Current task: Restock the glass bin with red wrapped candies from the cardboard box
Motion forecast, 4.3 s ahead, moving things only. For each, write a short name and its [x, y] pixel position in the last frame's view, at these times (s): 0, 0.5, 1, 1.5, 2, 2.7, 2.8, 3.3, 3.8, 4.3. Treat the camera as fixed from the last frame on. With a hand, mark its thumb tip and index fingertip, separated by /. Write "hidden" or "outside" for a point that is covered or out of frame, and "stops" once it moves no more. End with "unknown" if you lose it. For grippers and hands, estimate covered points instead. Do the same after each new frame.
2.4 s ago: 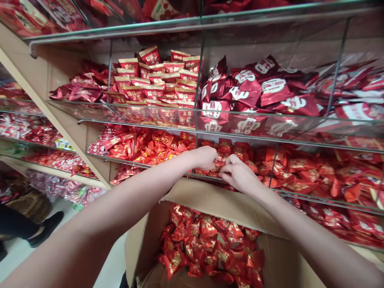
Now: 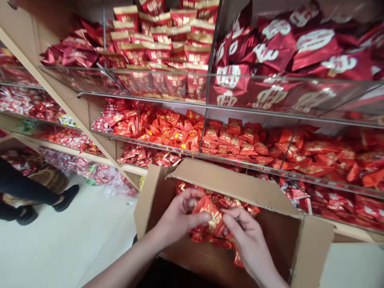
red wrapped candy: [209, 214] [210, 210] [227, 222] [254, 146] [238, 144] [235, 147] [237, 148] hidden hidden hidden
left hand: [211, 219]/[205, 200] [222, 224]/[210, 191] [228, 228]/[226, 206] [223, 166]/[230, 159] [228, 142]/[239, 133] [230, 149]/[235, 144] [231, 148]/[233, 146] [236, 147]/[238, 144] [217, 250]/[224, 256] [229, 222]/[232, 210]
right hand: [224, 220]/[221, 221] [222, 220]/[219, 215] [234, 223]/[231, 228] [259, 147]/[259, 147] [244, 151]/[244, 148] [241, 151]/[239, 148] [245, 150]/[242, 146] [244, 233]/[236, 232] [253, 237]/[246, 238] [239, 219]/[236, 213]

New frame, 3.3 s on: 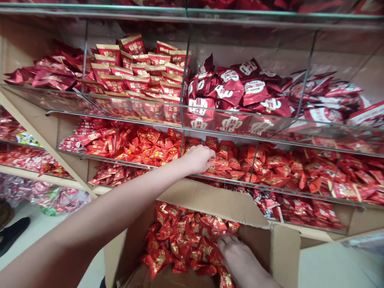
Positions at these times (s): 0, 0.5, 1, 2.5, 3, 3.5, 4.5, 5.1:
red wrapped candy: hidden hidden [206, 238] [185, 229] [190, 225] [230, 198] [223, 165] [221, 164]
left hand: [213, 165]/[215, 162] [197, 279]/[205, 285] [207, 244]/[211, 230] [193, 232]/[191, 220] [195, 223]/[198, 215] [204, 218]/[207, 200] [214, 163]/[213, 163] [211, 166]/[213, 160]
right hand: [227, 254]/[219, 253] [237, 256]/[231, 259] [217, 239]/[215, 232] [201, 237]/[202, 235] [203, 227]/[200, 217] [226, 212]/[224, 205] [235, 170]/[230, 170] [234, 167]/[232, 167]

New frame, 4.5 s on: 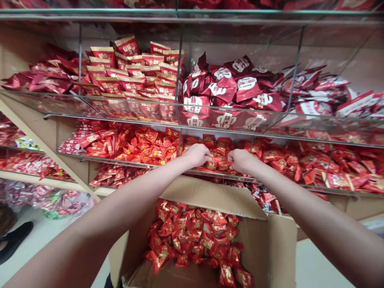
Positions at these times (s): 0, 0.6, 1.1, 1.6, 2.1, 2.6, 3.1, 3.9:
red wrapped candy: [220, 161] [219, 160] [221, 161] [230, 161] [228, 161] hidden hidden hidden
left hand: [211, 159]/[211, 160] [209, 163]/[211, 156] [212, 163]/[213, 162] [226, 164]/[226, 162] [220, 167]/[223, 163] [190, 156]/[193, 160] [193, 158]/[195, 159] [183, 254]/[198, 252]
right hand: [233, 165]/[228, 166] [231, 162]/[229, 163] [234, 159]/[228, 161] [237, 163]/[236, 156] [236, 170]/[234, 162] [221, 164]/[221, 160] [191, 168]/[192, 169] [206, 234]/[192, 219]

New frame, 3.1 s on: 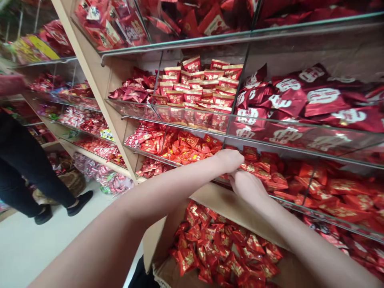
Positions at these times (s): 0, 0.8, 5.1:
left hand: [235, 165]/[236, 166] [217, 261]/[233, 265] [248, 230]/[253, 225]
right hand: [232, 175]/[231, 177] [238, 250]/[223, 228] unknown

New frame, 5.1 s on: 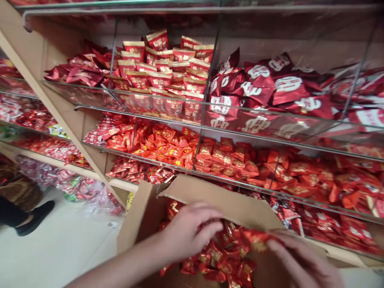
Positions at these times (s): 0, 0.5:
left hand: [223, 225]/[228, 218] [247, 172]/[242, 170]

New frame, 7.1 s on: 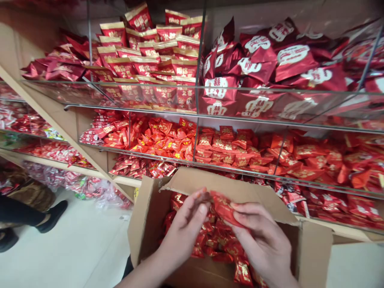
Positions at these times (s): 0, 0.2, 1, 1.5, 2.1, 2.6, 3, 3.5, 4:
red wrapped candy: [226, 209] [220, 211] [219, 227] [195, 209] [197, 216] [196, 203] [213, 199] [244, 137] [243, 142]
left hand: [208, 205]/[211, 192] [214, 212]/[213, 193] [218, 237]/[216, 214] [191, 215]/[189, 202] [191, 216]/[190, 202] [192, 204]/[188, 191] [211, 200]/[204, 187] [216, 148]/[223, 137] [231, 142]/[236, 141]
right hand: [233, 223]/[232, 221] [232, 235]/[220, 231] [221, 238]/[221, 227] [242, 146]/[242, 142] [238, 127]/[231, 126] [236, 143]/[229, 139] [215, 194]/[226, 207] [250, 132]/[250, 138] unknown

